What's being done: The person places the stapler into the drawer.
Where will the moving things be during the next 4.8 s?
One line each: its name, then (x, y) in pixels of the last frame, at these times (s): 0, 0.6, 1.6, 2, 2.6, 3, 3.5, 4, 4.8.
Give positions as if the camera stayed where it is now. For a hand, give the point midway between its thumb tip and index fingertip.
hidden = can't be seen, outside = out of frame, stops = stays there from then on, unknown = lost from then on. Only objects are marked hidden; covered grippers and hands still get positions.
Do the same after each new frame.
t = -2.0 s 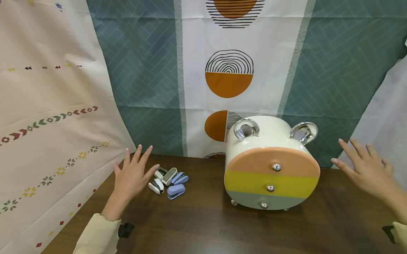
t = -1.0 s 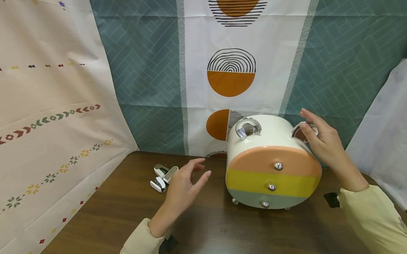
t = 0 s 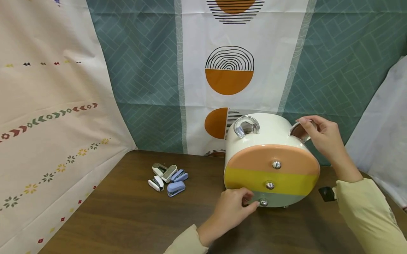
green drawer with silver knob: (265, 200) (267, 200) (270, 200) (269, 205) (272, 216) (273, 221) stops
left hand: (255, 201) (263, 204) (262, 206) (263, 217) (269, 242) (269, 250) (263, 251) (212, 202) (163, 182)

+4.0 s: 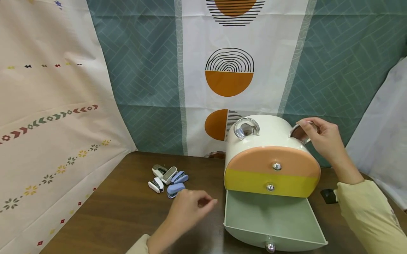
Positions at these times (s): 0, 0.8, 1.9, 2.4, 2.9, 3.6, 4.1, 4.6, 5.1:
white mini stapler: (156, 186) (158, 184) (156, 186) (159, 191) (158, 183) (184, 181) (214, 192) (240, 205) (258, 220)
left hand: (212, 203) (163, 184) (152, 186) (153, 194) (151, 183) (177, 181) (208, 191) (235, 203) (256, 218)

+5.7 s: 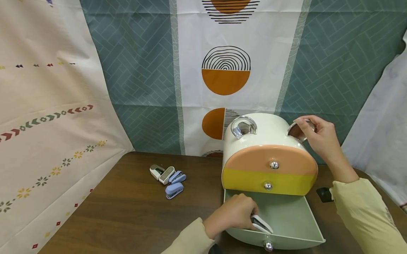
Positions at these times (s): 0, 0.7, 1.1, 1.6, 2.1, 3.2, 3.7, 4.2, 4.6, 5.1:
blue mini stapler: (174, 190) (174, 190) (174, 190) (174, 190) hidden (175, 189) (174, 187) (181, 183) (194, 188) (218, 199)
left hand: (252, 227) (249, 229) (253, 227) (239, 208) (199, 188) (169, 191) (169, 186) (177, 184) (190, 188) (214, 198)

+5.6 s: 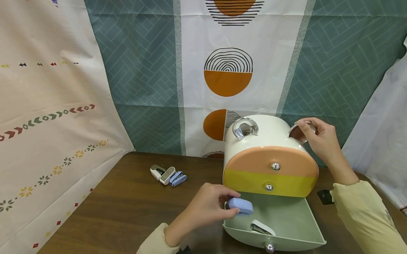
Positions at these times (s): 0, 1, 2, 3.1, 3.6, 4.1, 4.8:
blue mini stapler: (240, 206) (252, 223) (261, 228) (267, 229) stops
left hand: (237, 206) (246, 223) (256, 231) (204, 182) (174, 173) (164, 175) (163, 177)

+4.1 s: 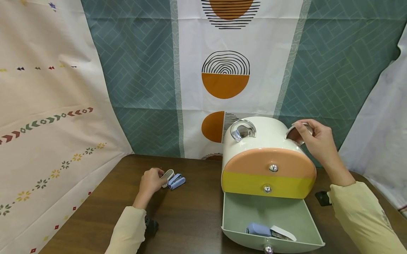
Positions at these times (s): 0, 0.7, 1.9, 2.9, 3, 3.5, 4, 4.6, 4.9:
white and grey mini stapler: (167, 177) (165, 177) (196, 185) (244, 218) (247, 220) (251, 223) stops
left hand: (163, 178) (162, 180) (189, 188) (240, 219) (241, 221) (243, 225) (244, 227) (220, 193) (192, 179)

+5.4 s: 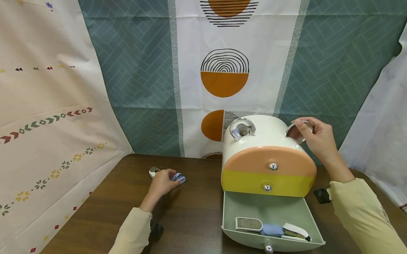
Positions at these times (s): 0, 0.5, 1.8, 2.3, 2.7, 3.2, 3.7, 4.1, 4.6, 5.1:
blue mini stapler: (179, 179) (179, 180) (191, 179) (212, 192) (236, 204) (252, 209) (259, 217) stops
left hand: (176, 178) (174, 182) (185, 180) (208, 193) (231, 204) (248, 209) (255, 215) (257, 219) (257, 217) (240, 202)

